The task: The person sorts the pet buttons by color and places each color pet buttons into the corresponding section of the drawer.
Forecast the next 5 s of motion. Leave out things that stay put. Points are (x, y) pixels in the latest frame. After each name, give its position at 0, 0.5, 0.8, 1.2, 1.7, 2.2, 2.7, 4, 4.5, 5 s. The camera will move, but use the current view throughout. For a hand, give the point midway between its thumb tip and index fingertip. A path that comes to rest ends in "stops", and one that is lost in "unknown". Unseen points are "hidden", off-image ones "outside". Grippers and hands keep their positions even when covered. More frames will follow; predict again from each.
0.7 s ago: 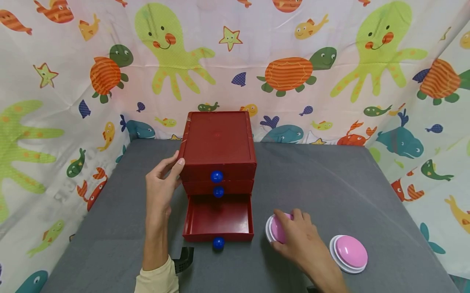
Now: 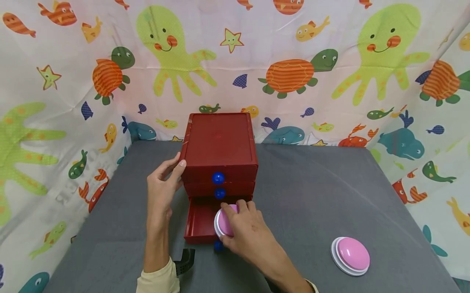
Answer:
pink round pet button: (228, 221) (203, 217) (203, 219) (203, 223) stops
pink round pet button: (352, 255) (352, 255) (352, 255) (352, 255) (352, 255) (352, 255) (352, 255) (347, 252) (316, 231) (273, 221)
right hand: (223, 222) (199, 215) (199, 220) (199, 222) (204, 221) (234, 220) (297, 219) (339, 243) (310, 224) (269, 220)

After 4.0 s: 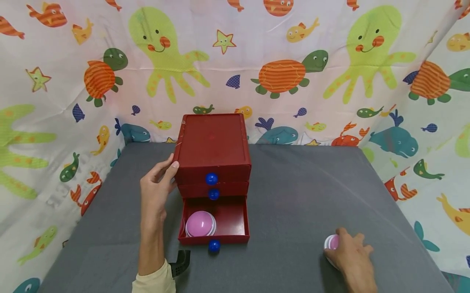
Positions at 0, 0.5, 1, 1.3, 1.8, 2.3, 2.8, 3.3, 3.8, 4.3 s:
pink round pet button: (340, 248) (309, 229) (267, 219) (243, 217) (228, 217) (229, 222) stops
right hand: (333, 240) (303, 222) (263, 218) (239, 216) (222, 214) (224, 217) (223, 219) (223, 218) (222, 222) unknown

